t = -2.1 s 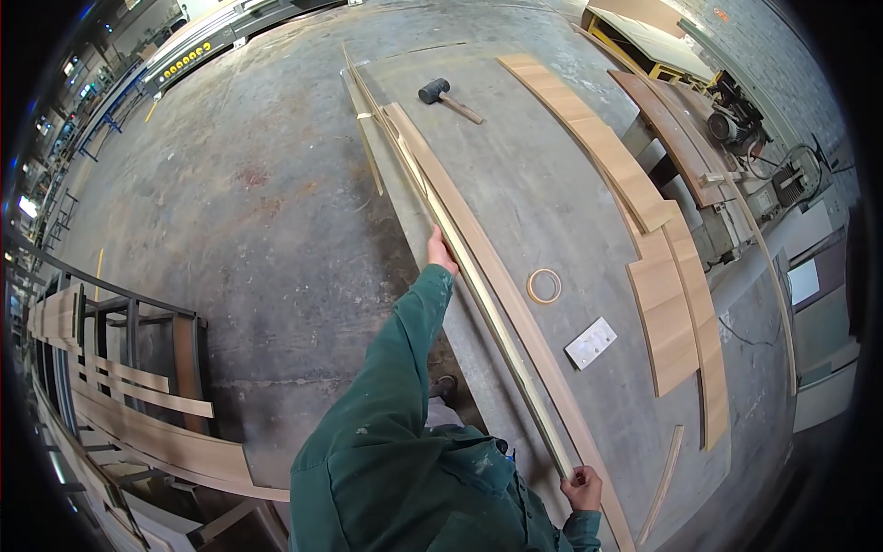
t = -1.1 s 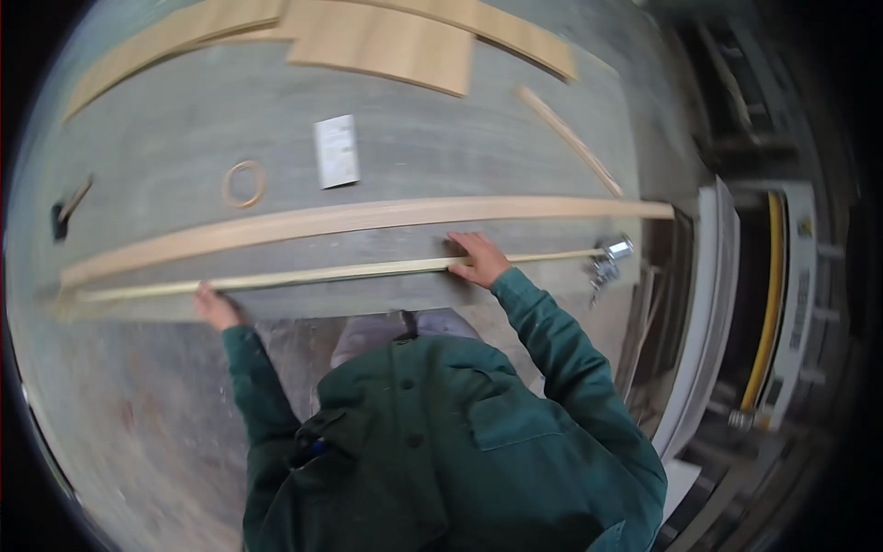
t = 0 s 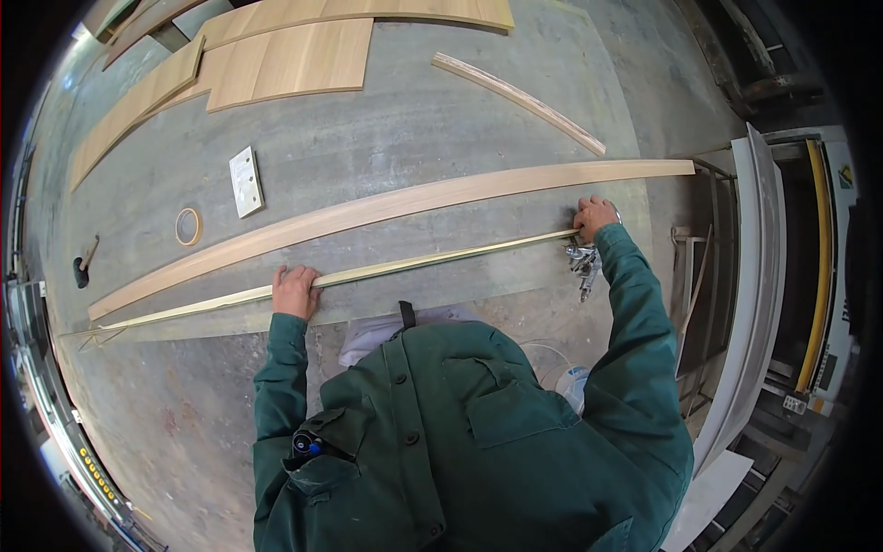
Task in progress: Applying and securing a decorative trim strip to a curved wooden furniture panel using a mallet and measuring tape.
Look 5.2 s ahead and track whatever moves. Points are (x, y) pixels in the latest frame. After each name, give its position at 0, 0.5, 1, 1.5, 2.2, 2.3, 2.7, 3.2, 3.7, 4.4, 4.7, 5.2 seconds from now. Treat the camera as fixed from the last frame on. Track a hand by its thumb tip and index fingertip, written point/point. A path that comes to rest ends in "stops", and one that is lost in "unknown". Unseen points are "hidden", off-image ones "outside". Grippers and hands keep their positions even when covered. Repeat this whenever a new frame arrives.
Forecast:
long thin metallic trim strip: (262, 293) (247, 304) (254, 298) (259, 304) (255, 298) (255, 296) (259, 296) (257, 297) (268, 274) (324, 276) (316, 285) (294, 284)
length of pale yellow masking tape: (338, 277) (330, 278) (333, 277) (317, 280) (328, 277) (328, 275) (331, 275) (330, 274) (319, 278) (316, 276) (308, 279) (298, 281)
left hand: (318, 289)/(316, 279) (317, 289)/(317, 279) (314, 288)/(317, 280) (378, 276)/(380, 263) (412, 266)/(416, 261) (415, 264)/(415, 257) (414, 264)/(414, 258) (412, 265)/(413, 257) (494, 252)/(499, 227) (533, 224)/(535, 223) (519, 225)/(518, 222) (481, 238)/(474, 234)
right hand: (585, 231)/(577, 230) (576, 224)/(575, 226) (575, 231)/(577, 232) (561, 228)/(569, 224) (549, 228)/(551, 229) (552, 225)/(555, 225) (562, 213)/(565, 214) (568, 218)/(565, 213) (570, 228)/(570, 218) (534, 238)/(538, 235) stops

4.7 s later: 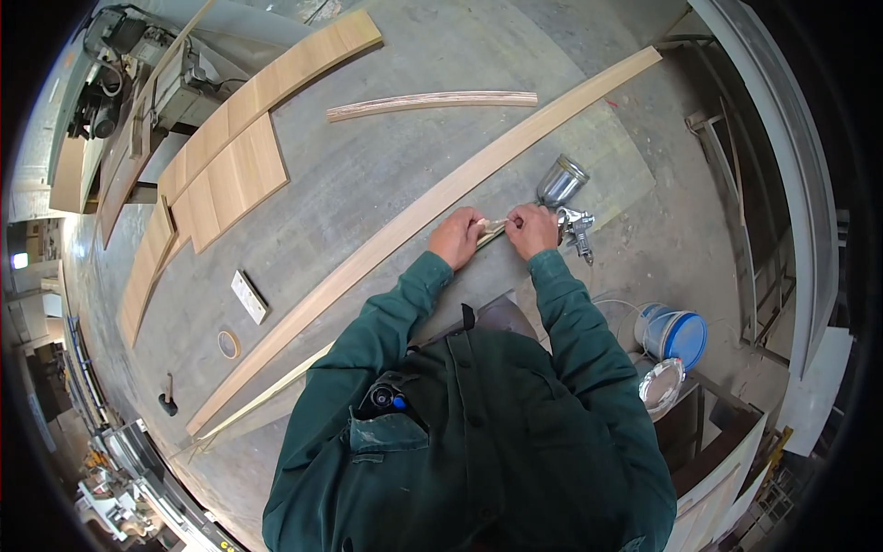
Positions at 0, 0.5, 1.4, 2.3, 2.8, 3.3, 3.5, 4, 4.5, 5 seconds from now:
long thin metallic trim strip: (287, 379) (275, 383) (261, 400) (282, 374) (297, 348) (337, 343) (337, 343) (337, 343) (337, 343) (337, 350)
length of pale yellow masking tape: (315, 357) (292, 371) (179, 456) (193, 459) (207, 401) (229, 341) (247, 261) (365, 213) (332, 197) (334, 192)
left hand: (479, 225)/(478, 222) (430, 267)/(426, 264) (156, 70)/(146, 48) (265, 373)/(245, 387) (292, 356)/(277, 385) (262, 337)/(234, 350) (286, 285)/(257, 256) (346, 193)/(350, 175) (308, 202)/(305, 178) (475, 237)/(473, 234)
right hand: (509, 223)/(512, 222) (510, 220)/(512, 219) (482, 191)/(480, 179) (141, 378)/(141, 373) unknown

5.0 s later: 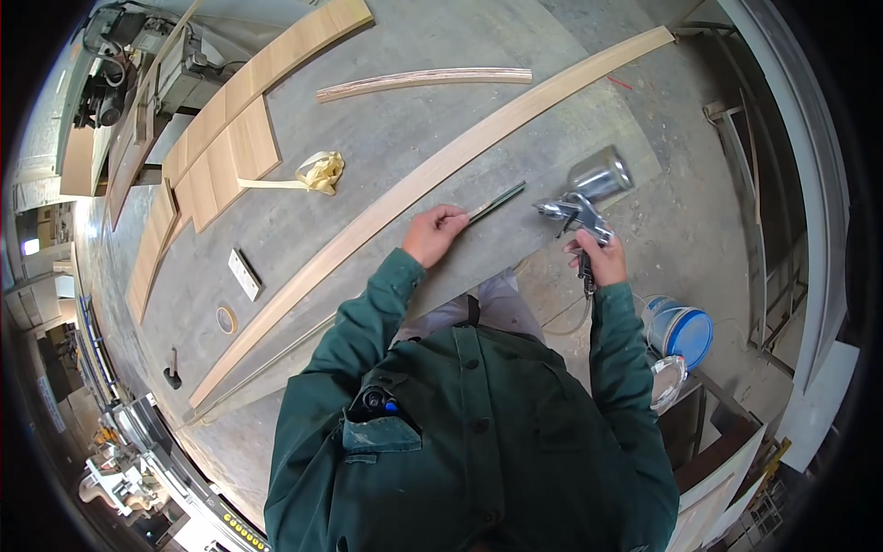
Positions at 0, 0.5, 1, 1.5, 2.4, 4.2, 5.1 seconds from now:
metal spray gun with cup: (582, 204) (567, 244) (542, 236) (546, 229) (545, 230) (531, 237) (546, 224)
left hand: (464, 219)/(463, 215) (468, 223)/(470, 228) (455, 229)/(455, 236) (452, 234)/(454, 239) (453, 233)/(454, 239) (458, 233)/(461, 237) (453, 237)/(454, 240)
right hand: (576, 233)/(575, 227) (544, 272)/(544, 279) (524, 269)/(531, 271) (529, 263)/(533, 261) (527, 263)/(533, 261) (515, 271)/(520, 268) (530, 253)/(535, 253)

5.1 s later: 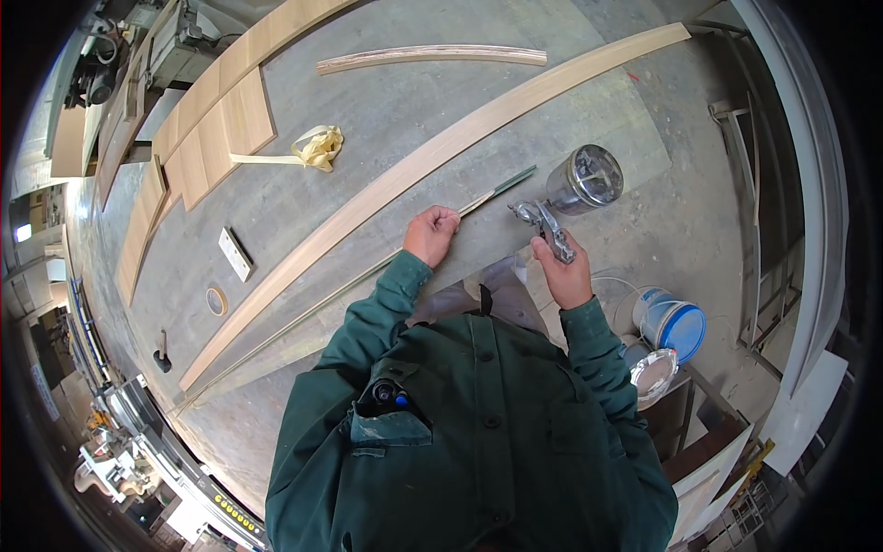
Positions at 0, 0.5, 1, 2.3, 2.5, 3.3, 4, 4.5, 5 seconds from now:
metal spray gun with cup: (552, 210) (549, 211) (573, 202) (581, 199) (586, 198) (549, 213) (535, 222) (525, 227) (536, 217)
right hand: (537, 240)/(541, 240) (535, 241)/(540, 240) (553, 232)/(557, 233) (561, 227)/(563, 227) (568, 224)/(570, 225) (535, 245)/(539, 250) (522, 257)/(527, 255) (513, 264)/(516, 256) (520, 255)/(524, 247)

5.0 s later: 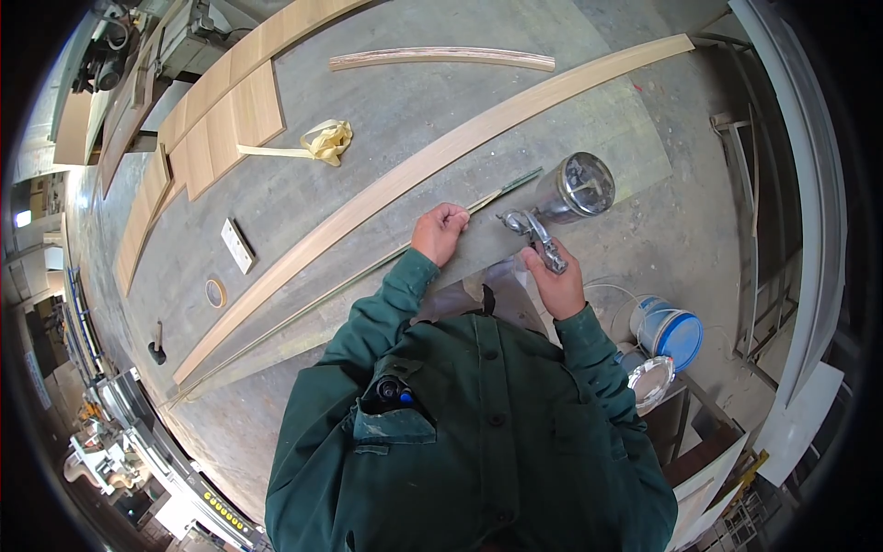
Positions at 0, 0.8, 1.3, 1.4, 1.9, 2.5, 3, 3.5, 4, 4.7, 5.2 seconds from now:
long thin metallic trim strip: (320, 302) (322, 295) (221, 359) stops
metal spray gun with cup: (541, 217) (604, 180) (621, 152) (617, 145) (640, 127) hidden hidden hidden (628, 154) stops
thin flexible wood veneer strip: hidden hidden hidden hidden hidden (182, 401) (179, 401) (177, 401) (154, 405) (223, 367) (240, 352)
left hand: (463, 216)/(465, 219) (462, 206)/(465, 209) (466, 273)/(461, 255) (469, 291)/(464, 273) (446, 325)/(442, 308) (352, 393)/(344, 384) (316, 413)/(307, 408) (243, 408)/(236, 402) (205, 390)/(189, 383) (223, 425)/(219, 414) (228, 372)/(224, 364)
right hand: (525, 253)/(528, 246) (583, 208)/(585, 207) (605, 159)/(602, 164) (605, 154)/(603, 156) (625, 150)/(649, 145) (271, 257)/(257, 234) (186, 395)/(172, 379) (180, 412)/(180, 408) (147, 420)/(145, 418) (171, 377)/(170, 370) (207, 338)/(210, 287)

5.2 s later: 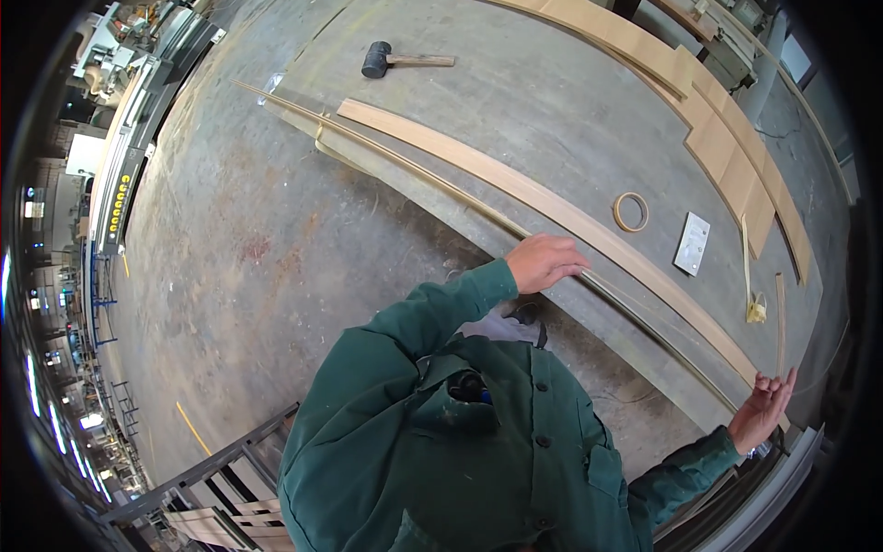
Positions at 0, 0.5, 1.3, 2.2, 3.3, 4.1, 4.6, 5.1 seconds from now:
long thin metallic trim strip: (483, 208) (483, 208) (470, 209) (482, 220) (498, 238) (486, 224) stops
thin flexible wood veneer strip: (607, 286) (605, 297) (502, 229) (511, 237) (518, 246) (513, 237) stops
left hand: (576, 276)/(586, 268) (588, 290)/(597, 284) (457, 203)/(458, 191) (457, 210)/(456, 203) unknown
right hand: (786, 389)/(792, 367) (763, 434)/(772, 450) (593, 294)/(596, 291) (586, 289)/(591, 287) stops

